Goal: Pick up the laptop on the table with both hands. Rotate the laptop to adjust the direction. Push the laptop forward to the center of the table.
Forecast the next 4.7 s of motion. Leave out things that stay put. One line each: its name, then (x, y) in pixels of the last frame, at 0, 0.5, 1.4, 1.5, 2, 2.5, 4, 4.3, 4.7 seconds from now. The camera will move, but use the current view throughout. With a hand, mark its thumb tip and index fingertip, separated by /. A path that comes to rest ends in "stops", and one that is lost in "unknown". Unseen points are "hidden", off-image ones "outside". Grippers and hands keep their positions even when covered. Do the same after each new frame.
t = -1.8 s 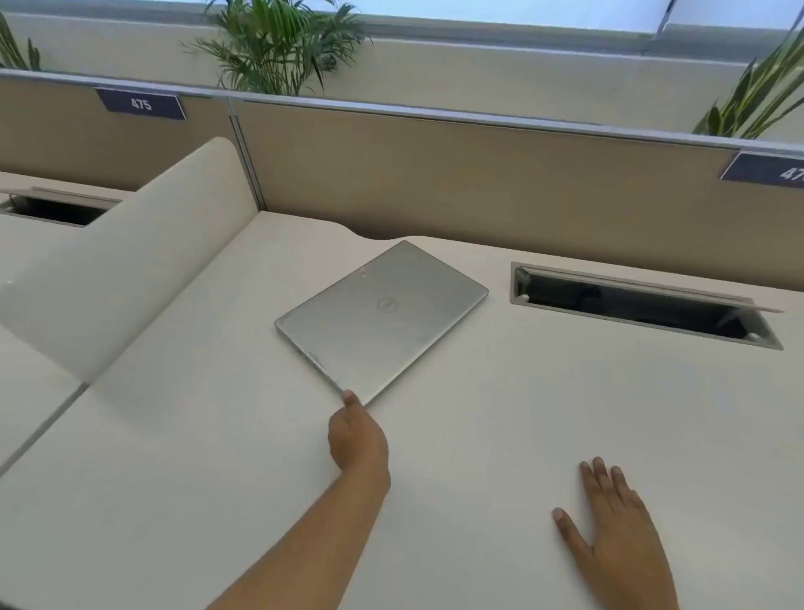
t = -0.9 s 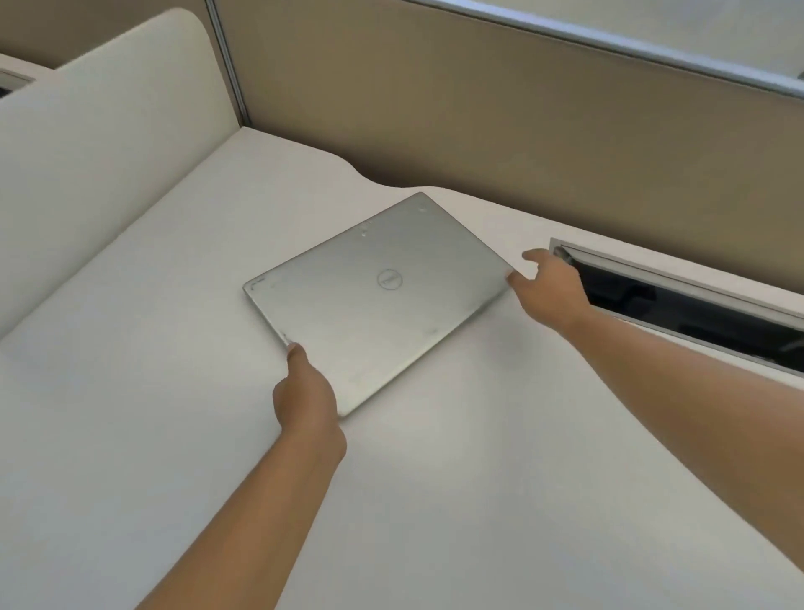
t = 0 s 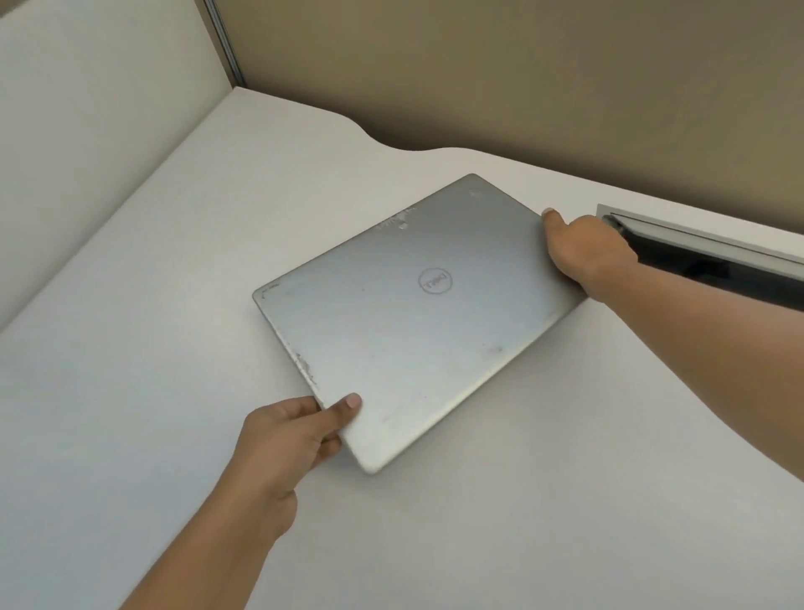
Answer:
silver Dell laptop: (423, 306) (566, 481) outside outside outside outside outside outside outside
left hand: (358, 400)/(351, 404) outside outside outside outside outside outside outside outside
right hand: (554, 208)/(572, 237) (783, 362)/(770, 421) outside outside (768, 581)/outside outside/(758, 577) (748, 594)/(798, 566) (749, 575)/(772, 557) (753, 591)/(759, 607)

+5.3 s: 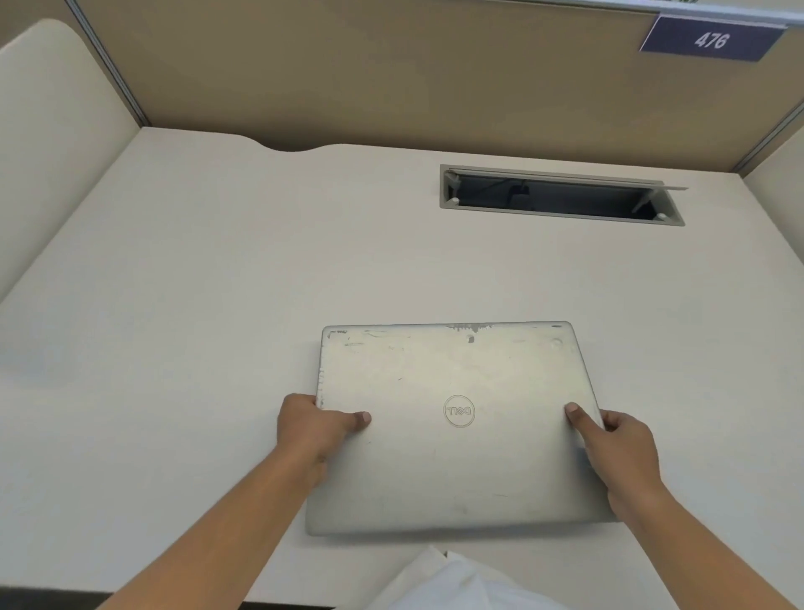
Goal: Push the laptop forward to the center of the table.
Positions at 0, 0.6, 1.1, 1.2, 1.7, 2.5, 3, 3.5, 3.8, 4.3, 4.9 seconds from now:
silver Dell laptop: (459, 421) (456, 426) (458, 425) (458, 426) (457, 426) (458, 425) (455, 391) (443, 282) (440, 258) stops
left hand: (371, 422)/(347, 416) (378, 415)/(338, 410) (376, 411)/(328, 405) (372, 410)/(324, 400) (377, 416)/(324, 411) (380, 417)/(323, 428) (374, 380)/(319, 390) (375, 272)/(331, 291) (373, 248)/(331, 265) (379, 253)/(342, 264) (379, 252)/(342, 262)
right hand: (571, 404)/(578, 422) (569, 418)/(575, 437) (567, 415)/(592, 438) (567, 417)/(590, 436) (566, 419)/(589, 434) (560, 408)/(593, 431) (558, 376)/(582, 403) (533, 267)/(558, 293) (525, 245)/(545, 272) stops

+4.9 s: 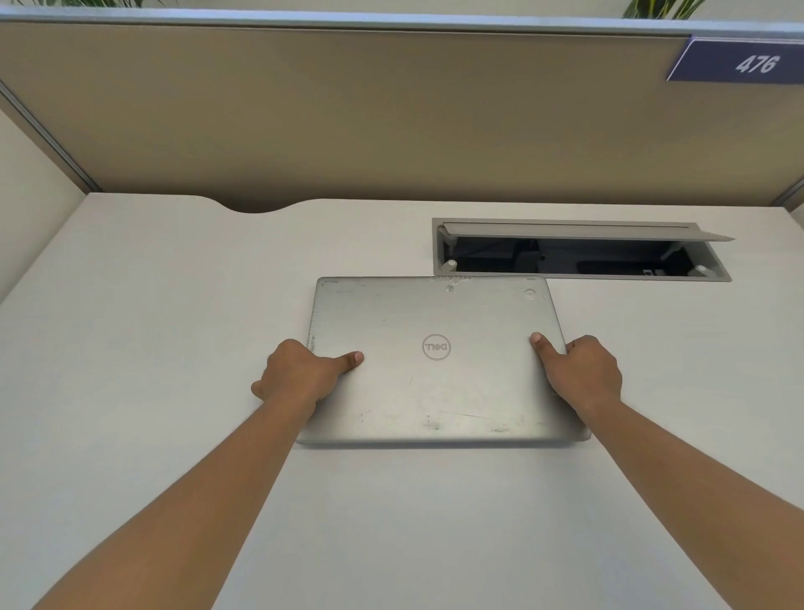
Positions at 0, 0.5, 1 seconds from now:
left hand: (360, 349)/(313, 367) (356, 353)/(304, 354) (415, 363)/(372, 317)
right hand: (537, 332)/(565, 365) (531, 340)/(567, 340) (457, 359)/(485, 317)

